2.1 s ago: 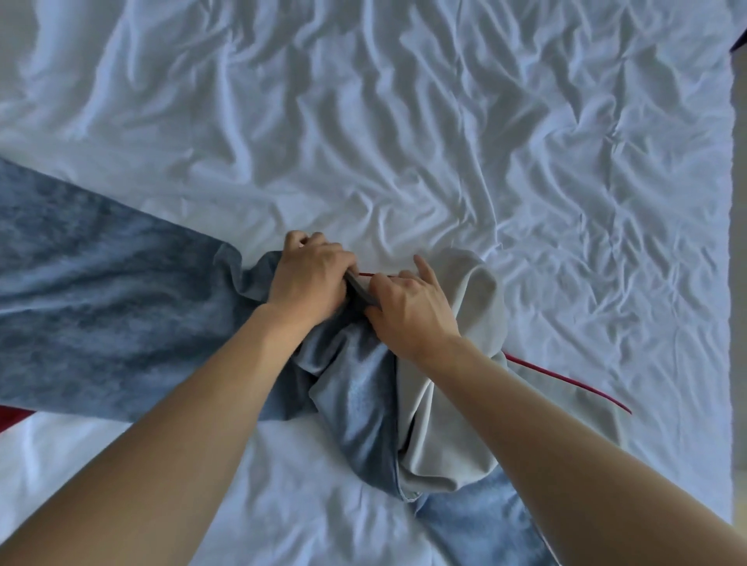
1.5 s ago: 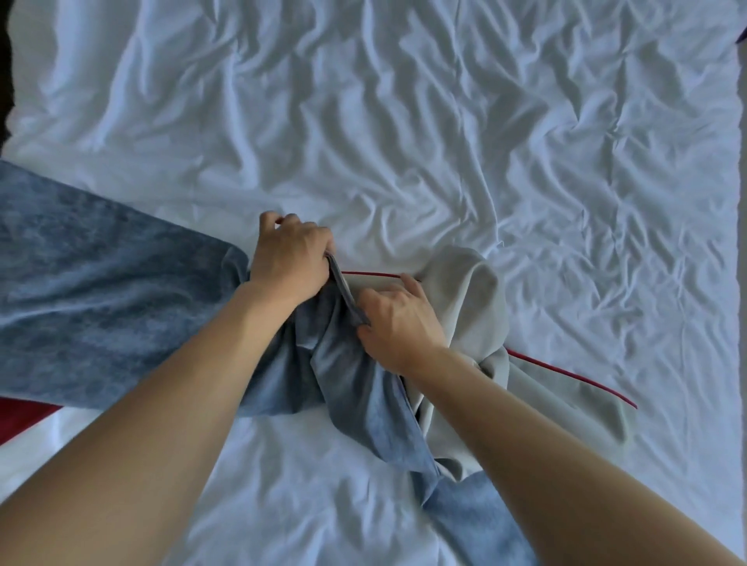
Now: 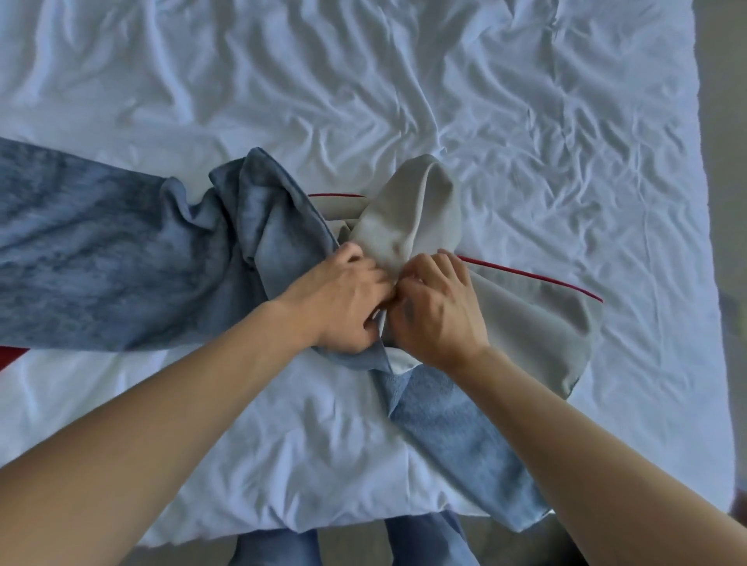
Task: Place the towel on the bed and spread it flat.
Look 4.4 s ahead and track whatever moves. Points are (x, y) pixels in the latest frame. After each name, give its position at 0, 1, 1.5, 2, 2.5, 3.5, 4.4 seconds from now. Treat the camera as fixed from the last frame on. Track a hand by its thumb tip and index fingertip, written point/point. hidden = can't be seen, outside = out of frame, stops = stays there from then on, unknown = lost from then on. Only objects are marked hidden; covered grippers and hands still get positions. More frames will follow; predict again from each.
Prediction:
blue-gray towel with red border: (274, 257) (283, 242) (265, 224) (279, 218) (307, 215) (416, 230) (547, 214)
left hand: (377, 322)/(377, 307) (384, 221)/(389, 217) (405, 213)/(419, 195) (430, 186)/(445, 163) (467, 175)/(483, 162) (575, 212)/(575, 221) (693, 199)/(700, 203)
right hand: (408, 299)/(408, 303) (451, 290)/(445, 265) (471, 236)/(459, 214) (485, 197)/(474, 193) (507, 229)/(505, 231) (594, 297)/(612, 307) (712, 228)/(715, 240)

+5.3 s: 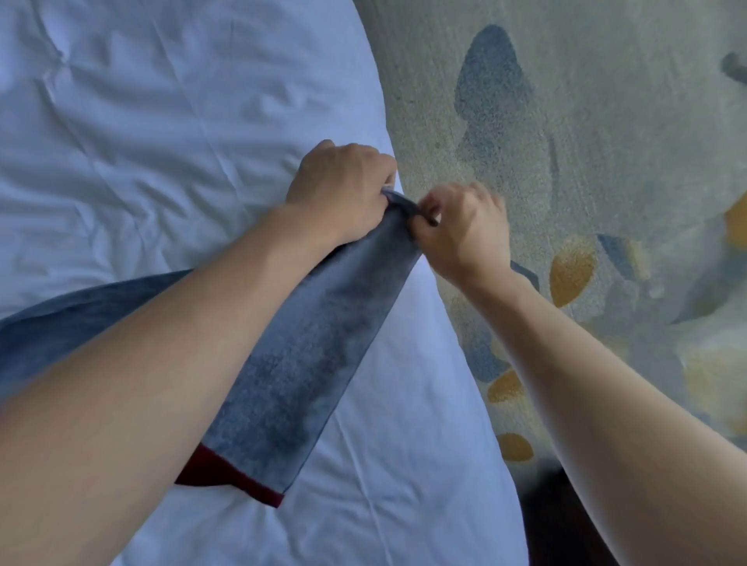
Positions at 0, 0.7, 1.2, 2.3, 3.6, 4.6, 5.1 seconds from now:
blue-gray towel with red border: (58, 333) (40, 409) (29, 438) (122, 414) (116, 422) (19, 490) outside
left hand: (380, 183)/(382, 187) (390, 296)/(370, 290) (357, 375)/(354, 382) (413, 385)/(405, 391) (381, 424)/(381, 418) (255, 439)/(258, 432) (70, 481)/(67, 463)
right hand: (422, 215)/(422, 215) (397, 292)/(403, 274) (377, 354)/(383, 379) (386, 440)/(384, 447) (436, 425)/(437, 424) (401, 429)/(405, 433) (138, 421)/(135, 394)

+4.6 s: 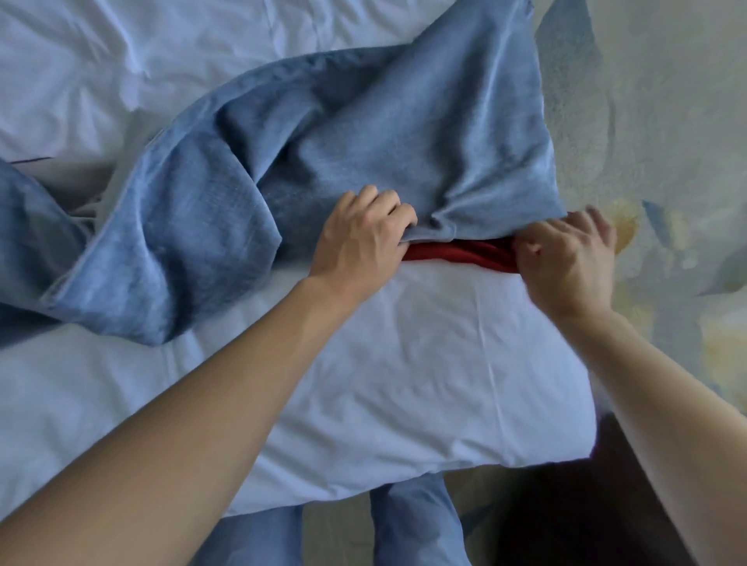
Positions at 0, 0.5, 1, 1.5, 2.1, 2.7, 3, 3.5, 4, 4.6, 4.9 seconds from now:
blue-gray towel with red border: (210, 210) (120, 237) (18, 228) (129, 224) (96, 190) (37, 116) (94, 115) (106, 79) (59, 142) (99, 153) (94, 160)
left hand: (399, 230)/(400, 227) (254, 212)/(251, 198) (120, 148)/(114, 149) (117, 67)/(117, 78) (67, 56)/(42, 62) (144, 20)/outside (275, 41)/(290, 35) outside (257, 217)/(257, 229) (235, 199)/(246, 194) (254, 231)/(267, 228)
right hand: (531, 238)/(530, 249) (331, 161)/(327, 142) (183, 111)/(188, 114) (157, 63)/(160, 71) (134, 8)/(134, 13) (315, 35)/(305, 36) (400, 56)/(397, 51) outside (307, 235)/(313, 248) (350, 207)/(348, 201) (345, 252)/(343, 258)

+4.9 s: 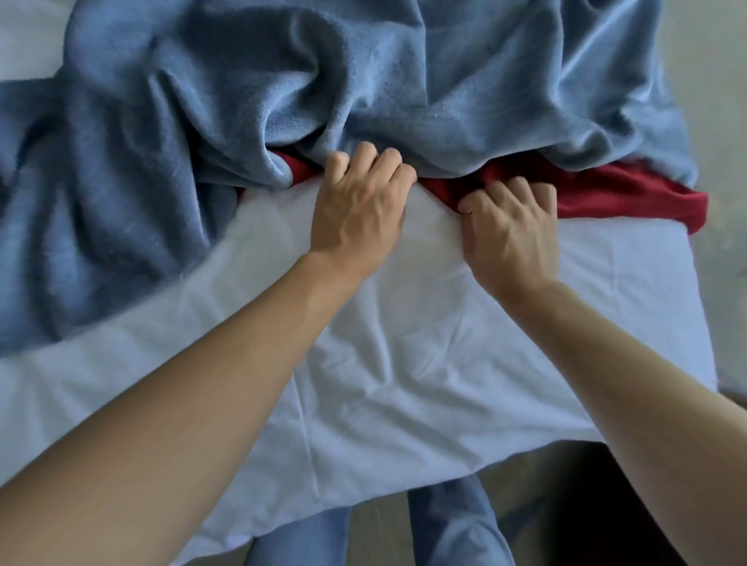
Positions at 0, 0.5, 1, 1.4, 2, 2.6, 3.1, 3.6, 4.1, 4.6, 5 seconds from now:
blue-gray towel with red border: (233, 99) (280, 154) (270, 165) (249, 151) (233, 171) (234, 168) (211, 196) (195, 199) (93, 218) (69, 230) (34, 136)
left hand: (390, 184)/(397, 183) (448, 275)/(458, 278) (444, 277)/(455, 286) (432, 284)/(450, 286) (410, 252)/(422, 256) (399, 272)/(412, 276) (359, 299)/(376, 307) (266, 326)/(272, 327) outside outside outside
right hand: (483, 206)/(477, 215) (525, 313)/(517, 314) (565, 316)/(561, 319) (533, 301)/(534, 312) (565, 261)/(565, 260) (495, 260)/(493, 253) (458, 298)/(463, 296) (399, 307)/(417, 297) (109, 165)/(94, 128) (99, 83)/(114, 89) outside

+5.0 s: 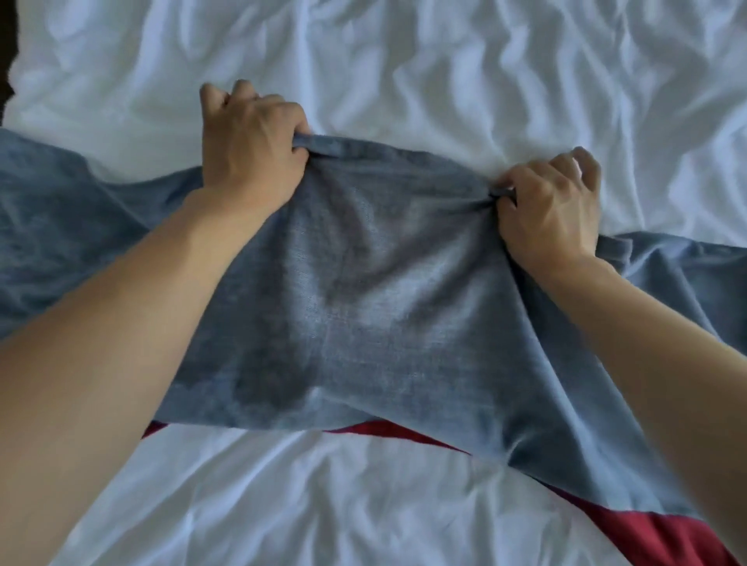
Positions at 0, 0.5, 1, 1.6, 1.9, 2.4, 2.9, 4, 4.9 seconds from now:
blue-gray towel with red border: (397, 298) (396, 286) (400, 334) (420, 322) (432, 320) (427, 289) (420, 286) (430, 286) (448, 271)
left hand: (287, 128)/(294, 141) (297, 127)/(297, 118) (349, 395)/(348, 387) (379, 408)/(377, 406) (399, 410)/(384, 404) (382, 298)/(380, 274) (383, 273)/(371, 251) (439, 264)/(426, 225) (439, 228)/(437, 220)
right hand: (522, 192)/(514, 187) (526, 169)/(521, 159) (462, 438)/(454, 434) (477, 426)/(467, 424) (468, 430)/(473, 426) (487, 321)/(493, 299) (480, 295)/(504, 279) (498, 263)/(503, 266) (519, 227)/(528, 216)

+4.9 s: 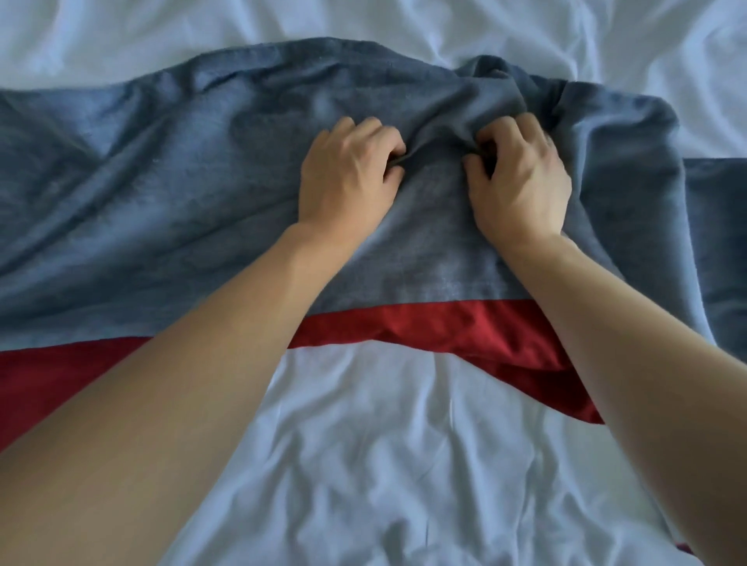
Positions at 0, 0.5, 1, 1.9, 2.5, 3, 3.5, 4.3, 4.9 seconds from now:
blue-gray towel with red border: (409, 210) (369, 238) (373, 215) (384, 272) (322, 316) (282, 290) (280, 299) (141, 356) outside
left hand: (393, 161)/(391, 154) (350, 336)/(348, 346) (349, 320)/(354, 292) (378, 414)/(391, 407) (348, 465)/(345, 477) (193, 391)/(200, 349) (151, 381)/(156, 381) outside outside
right hand: (477, 153)/(487, 143) (425, 356)/(426, 365) (440, 328)/(437, 298) (446, 433)/(445, 426) (373, 466)/(382, 471) (308, 415)/(307, 372) (368, 403)/(354, 381) (84, 462)/(66, 440) outside

